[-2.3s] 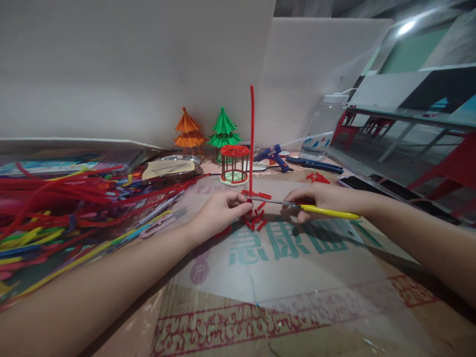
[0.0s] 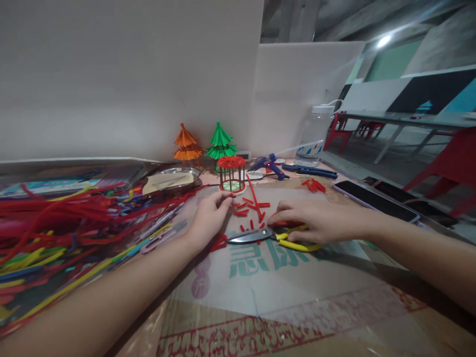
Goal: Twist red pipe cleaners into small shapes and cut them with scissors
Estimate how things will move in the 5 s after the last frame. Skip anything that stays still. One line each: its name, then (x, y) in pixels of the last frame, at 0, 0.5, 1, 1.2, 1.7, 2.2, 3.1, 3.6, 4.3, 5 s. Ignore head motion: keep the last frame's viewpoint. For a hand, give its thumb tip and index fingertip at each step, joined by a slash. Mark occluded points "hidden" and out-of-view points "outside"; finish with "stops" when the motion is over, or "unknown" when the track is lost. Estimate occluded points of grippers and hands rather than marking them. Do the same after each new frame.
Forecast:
long red pipe cleaner: (253, 193) (249, 186) (247, 182) (249, 176) (241, 151) (245, 153) (244, 154) (246, 155) stops
short red pipe cleaner piece: (233, 195) (237, 197) (238, 199) (240, 199) (239, 201) hidden hidden hidden (242, 200) hidden
left hand: (233, 198)/(235, 197) (237, 201)/(241, 202) (239, 202)/(244, 202) (240, 203)/(245, 203) (242, 203)/(242, 205) (244, 205)/(242, 206) (246, 210)/(247, 213) (248, 209)/(247, 214) (245, 203)/(243, 209) (247, 205)/(244, 213)
right hand: (285, 236)/(270, 229) (247, 207)/(264, 213) (255, 206)/(260, 214) (251, 202)/(259, 209) (242, 204)/(246, 205) (242, 203)/(247, 204) (240, 204)/(246, 203) (241, 201)/(247, 203) stops

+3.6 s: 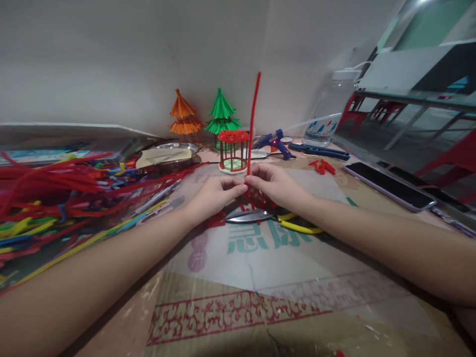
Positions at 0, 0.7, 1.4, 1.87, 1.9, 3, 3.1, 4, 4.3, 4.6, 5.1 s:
long red pipe cleaner: (251, 124) (253, 130) (252, 128) (254, 128) (253, 128) (255, 126) (255, 122) (262, 130) (258, 133) (255, 134) (254, 131)

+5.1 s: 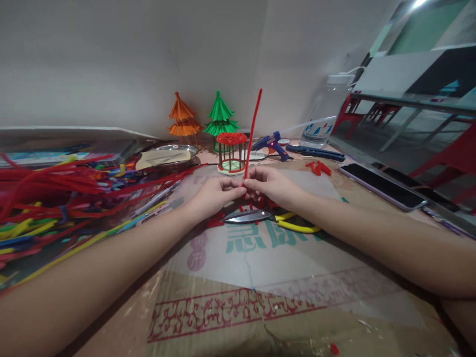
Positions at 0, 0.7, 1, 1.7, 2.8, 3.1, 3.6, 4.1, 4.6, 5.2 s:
scissors with yellow and red handles: (271, 216) (271, 216) (271, 216) (271, 216) hidden hidden (294, 179) (287, 187) stops
long red pipe cleaner: (251, 134) (243, 134) (246, 129) (270, 131) (247, 132) (243, 128) (256, 124) (257, 125) (262, 122) (262, 122)
left hand: (250, 190)/(247, 192) (247, 188)/(244, 191) (247, 188)/(245, 191) (250, 188)/(255, 192) (246, 181)/(244, 187) (244, 179)/(242, 184) (246, 185)/(249, 186) (246, 187)/(251, 190) stops
right hand: (241, 182)/(247, 183) (243, 199)/(246, 187) (241, 198)/(249, 187) (243, 178)/(250, 186) unknown

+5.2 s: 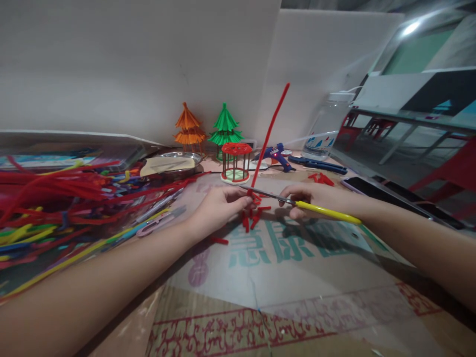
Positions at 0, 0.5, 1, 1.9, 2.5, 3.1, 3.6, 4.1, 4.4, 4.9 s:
scissors with yellow and red handles: (292, 202) (292, 203) (291, 203) (278, 223) (274, 229) stops
long red pipe cleaner: (268, 135) (269, 133) (266, 136) (271, 181) (269, 183) (261, 149) (256, 149) (252, 147) (257, 146) (257, 147)
short red pipe cleaner piece: hidden hidden hidden (232, 180) (233, 178) (241, 184) (245, 187) hidden hidden hidden
left hand: (251, 200)/(256, 202) (252, 200)/(256, 201) (253, 198)/(254, 205) (236, 184)/(237, 181) (236, 184)/(238, 178) (246, 190)/(245, 188) (248, 193)/(247, 198) (250, 194)/(249, 201) stops
right hand: (287, 218)/(282, 207) (285, 218)/(281, 209) (282, 217)/(283, 213) (288, 232)/(265, 215) (272, 186)/(261, 185) (250, 178)/(247, 178) (247, 179)/(249, 170) (245, 182)/(247, 179) (242, 185)/(248, 188) (244, 184)/(249, 186)

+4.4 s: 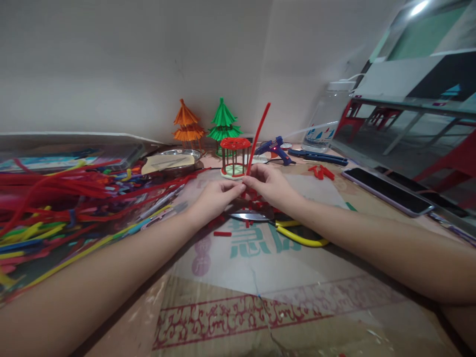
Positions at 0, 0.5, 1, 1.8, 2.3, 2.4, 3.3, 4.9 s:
long red pipe cleaner: (255, 140) (254, 141) (253, 141) (254, 141) (254, 143) (254, 142) (254, 141) (245, 149)
right hand: (241, 179)/(247, 182) (243, 178)/(248, 180) (242, 178)/(247, 182) (242, 178)/(248, 181) (242, 179)/(248, 182) (242, 179)/(248, 182) (242, 179)/(248, 181) (303, 220)/(267, 211)

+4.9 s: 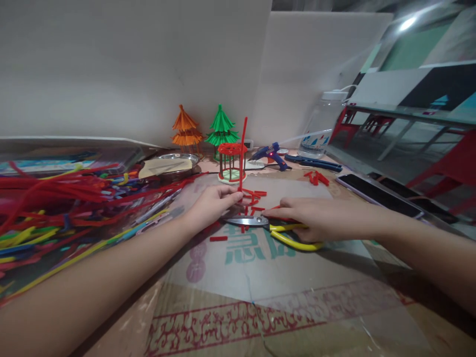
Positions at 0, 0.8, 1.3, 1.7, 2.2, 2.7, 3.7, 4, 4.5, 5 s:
scissors with yellow and red handles: (269, 225) (266, 225) (266, 225) (266, 225) (266, 225) (275, 217) (292, 202) stops
long red pipe cleaner: (242, 155) (245, 153) (250, 148) (250, 147) (246, 159) (244, 152) (252, 147) stops
left hand: (248, 194)/(247, 197) (247, 196)/(248, 201) (248, 197)/(249, 201) (247, 197)/(248, 201) (249, 196)/(248, 201) (248, 196)/(247, 200) (250, 199)/(250, 207) stops
right hand: (298, 226)/(263, 216) (240, 183)/(244, 186) (239, 188)/(245, 189) (239, 189)/(244, 189) (256, 192)/(256, 191) unknown

